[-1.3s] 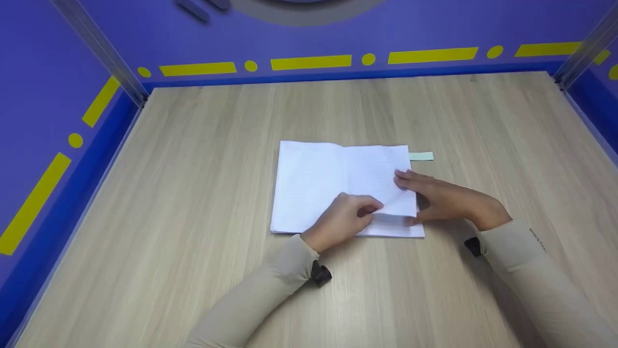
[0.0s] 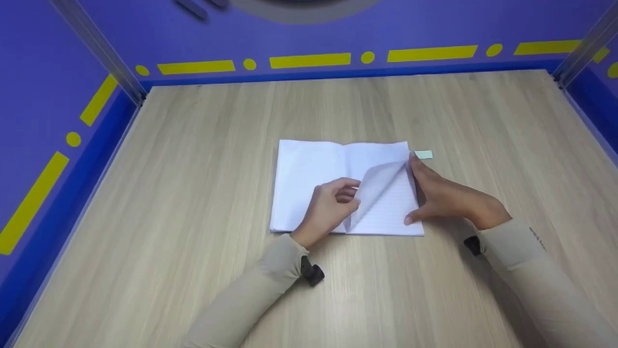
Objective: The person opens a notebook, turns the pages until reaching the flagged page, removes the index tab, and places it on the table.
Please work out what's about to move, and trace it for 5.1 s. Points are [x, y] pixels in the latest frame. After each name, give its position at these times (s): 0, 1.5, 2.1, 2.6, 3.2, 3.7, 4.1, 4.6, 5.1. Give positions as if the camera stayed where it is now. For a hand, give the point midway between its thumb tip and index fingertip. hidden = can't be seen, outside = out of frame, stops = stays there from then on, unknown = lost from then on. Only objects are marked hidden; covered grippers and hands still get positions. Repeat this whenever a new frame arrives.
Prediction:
left hand: [363, 197] [329, 166] [311, 170] [295, 179] [283, 186] [281, 194] stops

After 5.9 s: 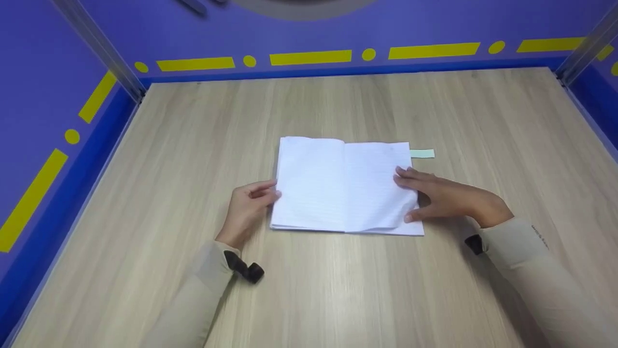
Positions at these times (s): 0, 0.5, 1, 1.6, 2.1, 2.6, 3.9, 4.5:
left hand: [283, 193] [281, 191] [294, 185] [362, 211] [387, 220] [387, 221] [384, 213] [373, 203]

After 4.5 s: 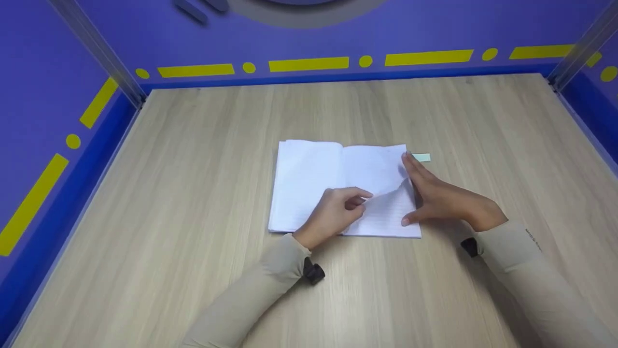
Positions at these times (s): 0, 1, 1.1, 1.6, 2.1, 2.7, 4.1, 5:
left hand: [371, 206] [336, 173] [333, 172] [314, 173] [301, 179] [290, 187] [282, 198] [283, 199]
right hand: [406, 191] [402, 195] [403, 197] [402, 205] unknown

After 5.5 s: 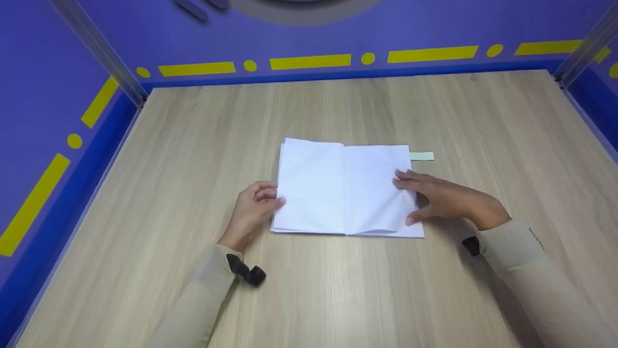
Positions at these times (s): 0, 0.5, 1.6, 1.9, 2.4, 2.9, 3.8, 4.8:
left hand: [284, 198] [285, 194] [360, 211] [380, 220] [385, 225] [382, 224] [379, 223] [371, 211]

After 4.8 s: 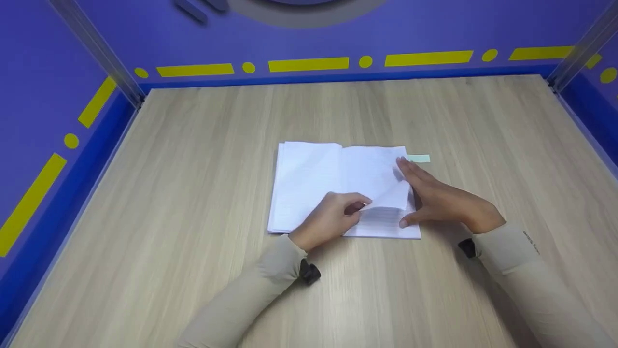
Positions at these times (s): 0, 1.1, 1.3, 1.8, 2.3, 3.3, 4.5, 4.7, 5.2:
left hand: [368, 212] [354, 194] [346, 182] [325, 169] [304, 171] [283, 188] [279, 194] stops

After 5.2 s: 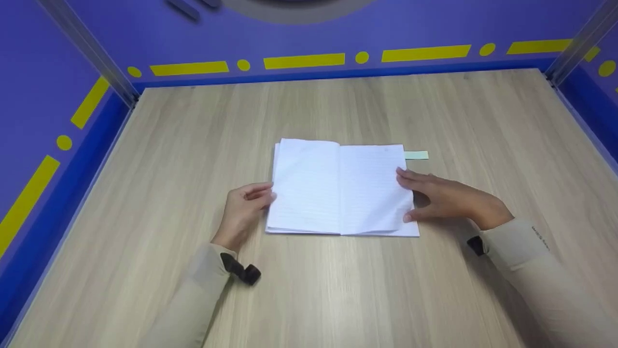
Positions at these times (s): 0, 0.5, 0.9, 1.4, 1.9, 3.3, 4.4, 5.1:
left hand: [277, 194] [280, 194] [280, 185] [336, 198] [381, 220] [387, 225] [380, 211] [362, 193]

